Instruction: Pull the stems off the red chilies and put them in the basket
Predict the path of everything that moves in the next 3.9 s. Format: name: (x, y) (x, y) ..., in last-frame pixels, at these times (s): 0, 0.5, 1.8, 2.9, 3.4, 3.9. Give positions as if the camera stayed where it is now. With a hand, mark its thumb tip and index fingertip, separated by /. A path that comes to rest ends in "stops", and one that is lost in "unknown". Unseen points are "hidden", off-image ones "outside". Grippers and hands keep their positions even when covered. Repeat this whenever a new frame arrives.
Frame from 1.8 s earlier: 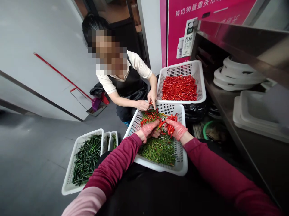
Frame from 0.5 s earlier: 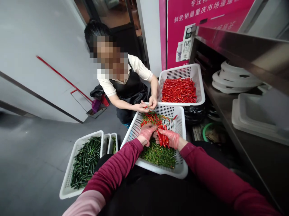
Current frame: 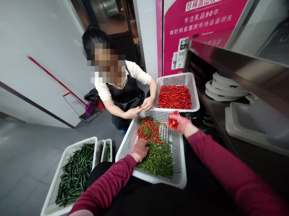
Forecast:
bunch of red chilies: hidden hidden hidden (164, 138) (166, 145) (165, 143)
single red chili: hidden hidden hidden hidden (156, 142) (160, 152)
left hand: (149, 146)/(150, 144) (152, 149)/(152, 151) (165, 143)/(159, 141) (161, 143)/(160, 151) (159, 145)/(159, 152) (163, 158)/(160, 166)
right hand: (170, 113)/(170, 115) (153, 144)/(154, 141) (170, 131)/(170, 129) (160, 137)/(161, 138) (160, 140)/(160, 140) (157, 147)/(161, 148)

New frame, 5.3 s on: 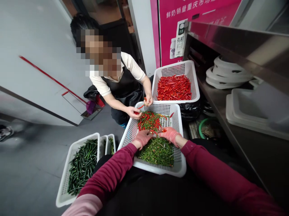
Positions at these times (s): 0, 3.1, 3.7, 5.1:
bunch of red chilies: (164, 131) (163, 154) (168, 132) (163, 143)
left hand: (153, 136)/(151, 137) (159, 146)/(158, 149) (144, 136)/(147, 135) (149, 139)/(148, 136)
right hand: (158, 135)/(158, 133) (153, 150)/(157, 153) (162, 128)/(160, 126) (155, 137)/(158, 141)

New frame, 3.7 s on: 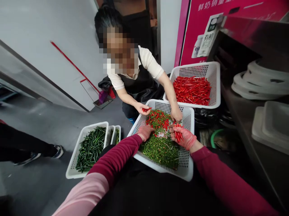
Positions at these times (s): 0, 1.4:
bunch of red chilies: (178, 133) (171, 143)
left hand: (151, 133)/(154, 132) (156, 137)/(155, 134)
right hand: (173, 129)/(170, 126) (163, 136)/(165, 140)

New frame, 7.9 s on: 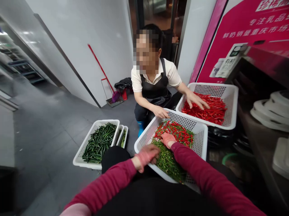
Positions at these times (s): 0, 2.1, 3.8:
left hand: (158, 151)/(159, 153) (178, 152)/(175, 154) (162, 139)/(165, 136)
right hand: (161, 140)/(161, 139) (176, 140)/(177, 141) unknown

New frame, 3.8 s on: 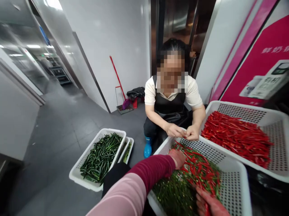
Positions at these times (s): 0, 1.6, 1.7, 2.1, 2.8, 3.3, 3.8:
bunch of red chilies: hidden (216, 193) (227, 207) (215, 204) outside (209, 213) (211, 210)
left hand: (177, 170)/(182, 166) (187, 203)/(184, 201) unknown

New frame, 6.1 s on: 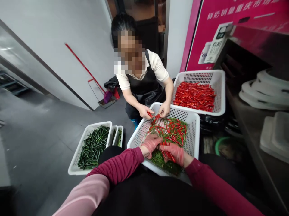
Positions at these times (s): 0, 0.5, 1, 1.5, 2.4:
bunch of red chilies: (167, 154) (174, 145) (170, 151) (178, 144) (173, 144)
left hand: (161, 139)/(160, 144) (161, 134)/(162, 134) (161, 139)/(160, 141) (162, 132)/(165, 132) (160, 134)/(159, 134)
right hand: (159, 147)/(161, 149) (171, 136)/(171, 135) (160, 145)/(164, 148) (174, 134)/(172, 134) (165, 140)/(167, 140)

